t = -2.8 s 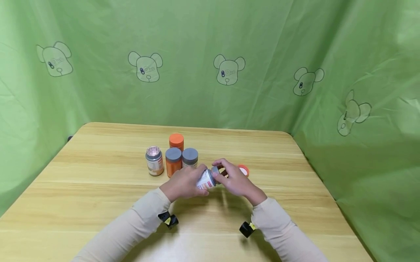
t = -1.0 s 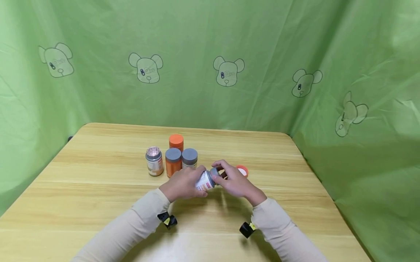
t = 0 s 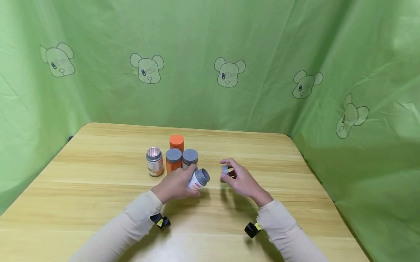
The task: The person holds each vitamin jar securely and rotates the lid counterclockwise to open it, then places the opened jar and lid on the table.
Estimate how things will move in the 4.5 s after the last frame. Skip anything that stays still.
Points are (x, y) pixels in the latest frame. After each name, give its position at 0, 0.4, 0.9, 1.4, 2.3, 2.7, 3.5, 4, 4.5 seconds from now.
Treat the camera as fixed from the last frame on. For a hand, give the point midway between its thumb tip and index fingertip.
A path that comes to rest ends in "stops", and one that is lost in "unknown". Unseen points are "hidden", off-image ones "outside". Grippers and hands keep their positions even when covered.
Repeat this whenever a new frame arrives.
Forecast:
gray vitamin jar with white and yellow label: (198, 180) (187, 176) (172, 178) (162, 175) (158, 167) (158, 166) (161, 164) stops
gray lid with orange and white inside: (225, 173) (234, 170) (243, 170) (255, 171) (256, 175) stops
foil-sealed vitamin jar: (155, 162) (155, 162) (155, 162) (155, 162) (151, 150) stops
left hand: (209, 181) (199, 178) (186, 175) (176, 170) (170, 165) (170, 164) (171, 157) (187, 163) (192, 175)
right hand: (230, 168) (239, 168) (255, 172) (265, 175) (265, 181) (266, 181) (258, 165) (238, 162) (208, 158)

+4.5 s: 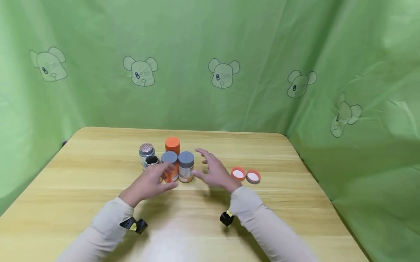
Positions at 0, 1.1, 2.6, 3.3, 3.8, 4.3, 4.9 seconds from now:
gray vitamin jar with white text label: (186, 171) (195, 174) (199, 188) (196, 184) stops
gray screw lid: (186, 158) (196, 160) (209, 177) stops
left hand: (187, 177) (189, 182) (205, 182) (210, 186) stops
right hand: (204, 160) (203, 164) (216, 175) stops

